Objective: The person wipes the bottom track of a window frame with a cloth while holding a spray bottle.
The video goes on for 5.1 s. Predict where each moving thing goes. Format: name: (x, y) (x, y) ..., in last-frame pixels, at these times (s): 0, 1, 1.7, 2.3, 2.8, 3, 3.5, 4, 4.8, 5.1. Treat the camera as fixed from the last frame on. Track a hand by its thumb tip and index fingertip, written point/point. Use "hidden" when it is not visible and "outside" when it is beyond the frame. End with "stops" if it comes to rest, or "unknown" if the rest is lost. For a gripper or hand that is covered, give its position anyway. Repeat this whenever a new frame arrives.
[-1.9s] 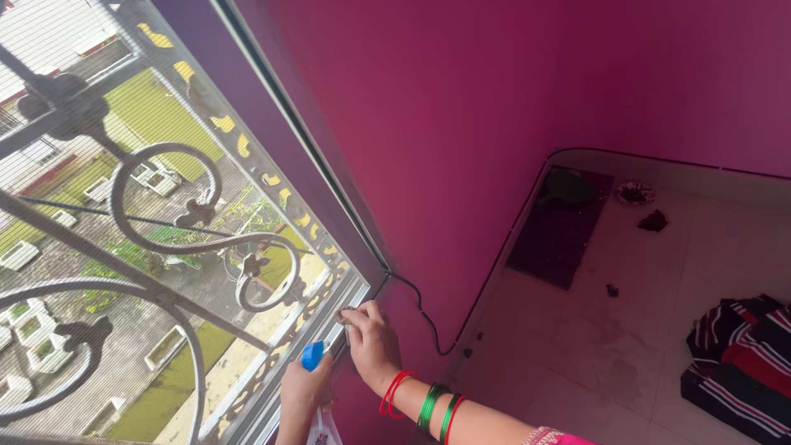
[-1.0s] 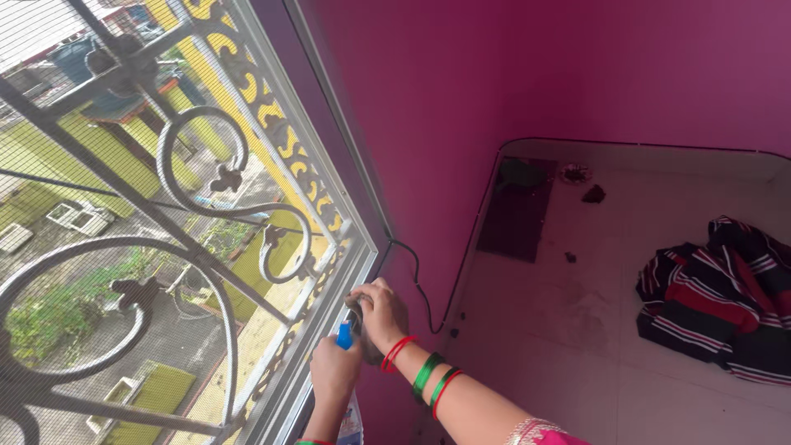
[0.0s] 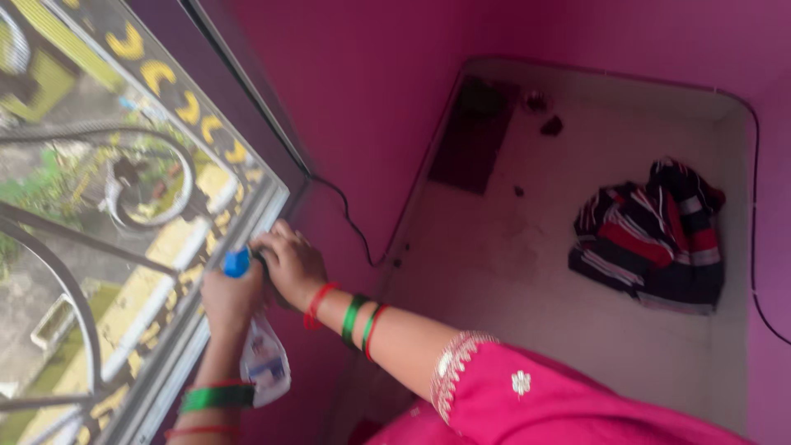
small grey-brown cloth: (267, 274) (273, 269) (281, 273) (281, 282) (269, 244) (271, 231) (266, 247) (282, 274) (281, 273) (282, 262)
left hand: (255, 259)/(237, 282) (256, 255)/(257, 276) (268, 260)/(255, 259) (256, 272)/(254, 288) (260, 275)/(256, 281) (259, 275)/(249, 272) (259, 271)/(257, 283) stops
right hand: (263, 250)/(255, 247) (275, 232)/(274, 221) (285, 242)/(277, 222) (275, 257)/(267, 248) (269, 251)/(262, 233) (282, 246)/(267, 230) (270, 254)/(257, 243) (282, 244)/(273, 235) (280, 250)/(280, 240) (283, 252)/(279, 231)

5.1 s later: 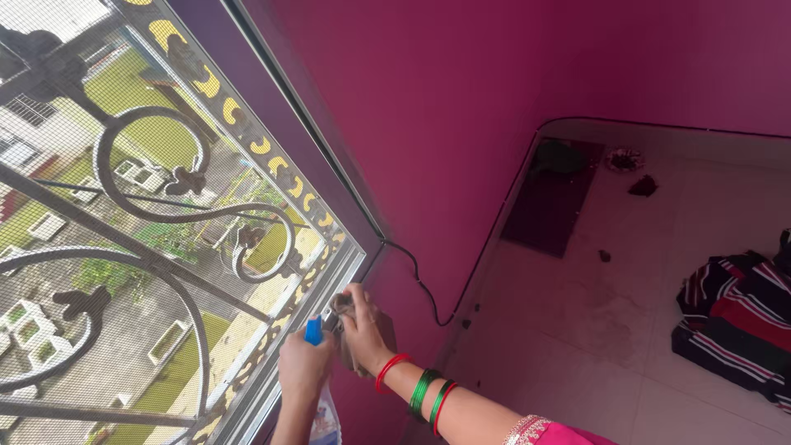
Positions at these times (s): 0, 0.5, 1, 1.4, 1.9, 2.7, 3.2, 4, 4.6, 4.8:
clear spray bottle with blue nozzle: (324, 400) (310, 400) (318, 391) (320, 393) (320, 402) (319, 402) (328, 412) (321, 403) (318, 435) (323, 435)
small grey-brown cloth: (345, 324) (342, 319) (345, 328) (344, 327) (343, 322) (344, 346) (344, 334) (342, 328) (333, 332) (332, 339)
left hand: (326, 332)/(320, 345) (328, 330)/(319, 354) (333, 321)/(330, 343) (330, 319)/(313, 337) (330, 338)/(327, 357) (337, 337)/(332, 358) (337, 339)/(318, 334) (333, 338)/(316, 320) (331, 351)/(321, 357) (331, 343)/(315, 320)
right hand: (346, 314)/(344, 293) (351, 309)/(340, 293) (347, 311)/(338, 296) (348, 310)/(339, 296) (348, 313)/(340, 297) (339, 315)/(333, 309) (348, 315)/(344, 299) (344, 313)/(337, 298) (337, 310)/(331, 301) (331, 320)/(324, 307)

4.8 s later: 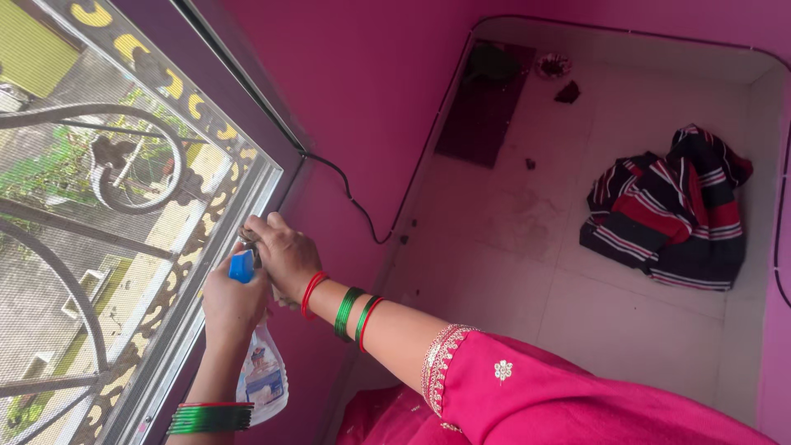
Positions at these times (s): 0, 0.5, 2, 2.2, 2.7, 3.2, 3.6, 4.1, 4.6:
clear spray bottle with blue nozzle: (260, 349) (263, 348) (284, 334) (281, 335) (283, 333) (282, 336) (262, 336) (250, 333) (240, 352)
small grey-brown cloth: (262, 260) (281, 265) (271, 242) (296, 256) (282, 262) (280, 257) (280, 276) (269, 275) (284, 250)
left hand: (259, 263)/(242, 243) (265, 275)/(246, 246) (277, 273)/(252, 251) (279, 273)/(255, 250) (274, 259)/(253, 249) (279, 273)/(252, 250) (265, 264)/(256, 255) (253, 252)/(241, 259) (244, 274)/(238, 281)
right hand: (259, 241)/(250, 229) (267, 236)/(259, 230) (278, 241)/(264, 232) (275, 239)/(266, 230) (273, 234)/(265, 224) (272, 229)/(266, 226) (260, 247)/(252, 243) (247, 240)/(236, 233) (270, 224)/(260, 224)

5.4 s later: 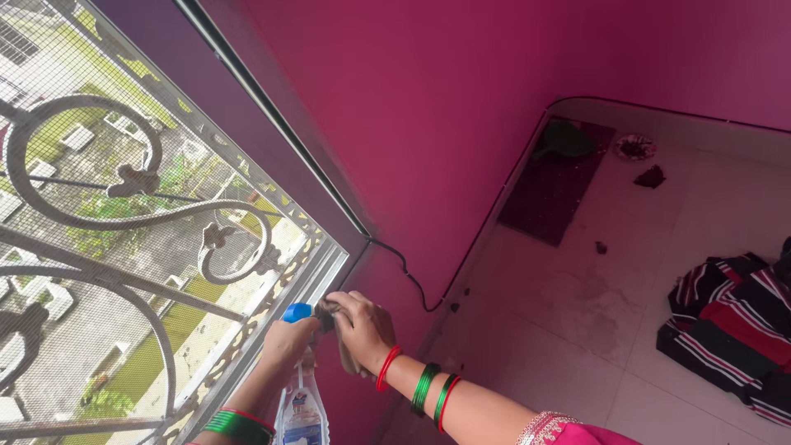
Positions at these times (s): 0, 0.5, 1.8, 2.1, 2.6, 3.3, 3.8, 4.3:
clear spray bottle with blue nozzle: (300, 391) (310, 382) (315, 379) (313, 386) (303, 393) (316, 387) (325, 385) (332, 384)
small grey-brown cloth: (339, 334) (344, 337) (323, 313) (323, 332) (316, 321) (318, 309) (327, 310) (333, 305)
left hand: (316, 324)/(314, 340) (314, 306)/(313, 321) (316, 316)/(319, 326) (318, 318)/(307, 327) (308, 324)/(296, 329) (313, 315)/(309, 327) (322, 314)/(317, 327) (327, 317)/(319, 330)
right hand: (338, 311)/(330, 299) (345, 312)/(339, 298) (321, 303)/(318, 291) (317, 309)/(311, 301) (319, 302)/(312, 296) (319, 307)/(312, 295) (319, 305)/(321, 297) (336, 296)/(341, 286)

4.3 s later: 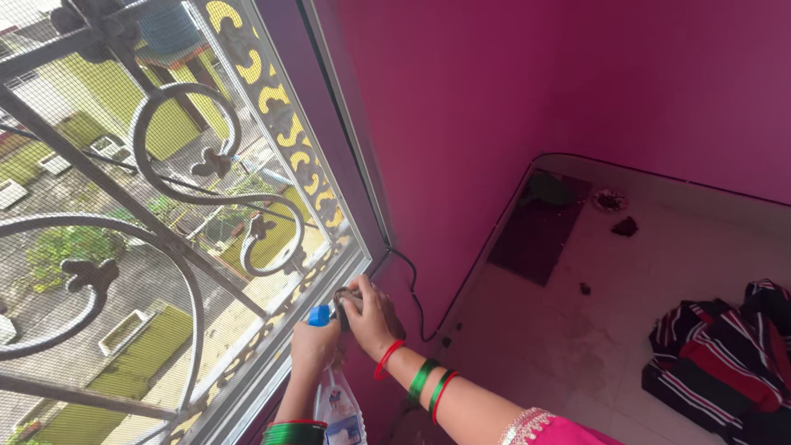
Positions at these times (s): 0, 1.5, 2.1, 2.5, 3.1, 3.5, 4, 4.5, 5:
clear spray bottle with blue nozzle: (334, 391) (332, 381) (338, 382) (349, 382) (359, 379) (352, 366) (347, 377) (348, 384) (341, 389)
small grey-brown cloth: (345, 307) (344, 300) (348, 296) (354, 295) (363, 284) (360, 283) (354, 283) (345, 309) (360, 296)
left hand: (334, 321)/(323, 335) (334, 318)/(330, 336) (341, 319)/(334, 336) (346, 313)/(343, 332) (345, 312)/(344, 327) (342, 298)/(337, 312) (341, 312)/(336, 325) (341, 322)/(337, 331) (333, 329)/(331, 340)
right hand: (348, 298)/(353, 288) (352, 299)/(341, 283) (340, 299)/(349, 288) (353, 289)/(350, 278) (364, 287)/(361, 264) (361, 287)/(359, 265) (362, 273)/(357, 263) (342, 305)/(338, 296) (355, 300)/(354, 292)

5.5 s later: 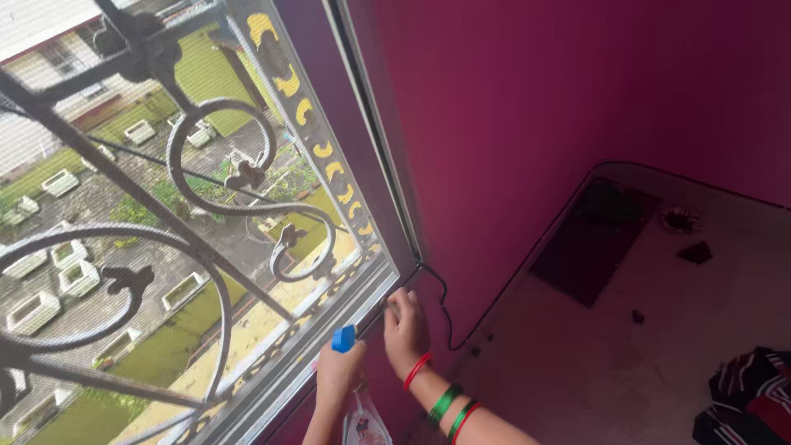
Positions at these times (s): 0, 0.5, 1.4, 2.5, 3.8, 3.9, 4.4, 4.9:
small grey-brown cloth: (393, 311) (371, 321) (374, 363) (385, 338) (369, 332) (384, 352) (388, 308) (392, 316)
right hand: (391, 305)/(394, 300) (372, 316)/(368, 305) (358, 325)/(353, 317) (382, 301)/(385, 294) (369, 317)/(369, 311) (370, 316)/(368, 310) (379, 306)/(378, 303) (382, 313)/(382, 308)

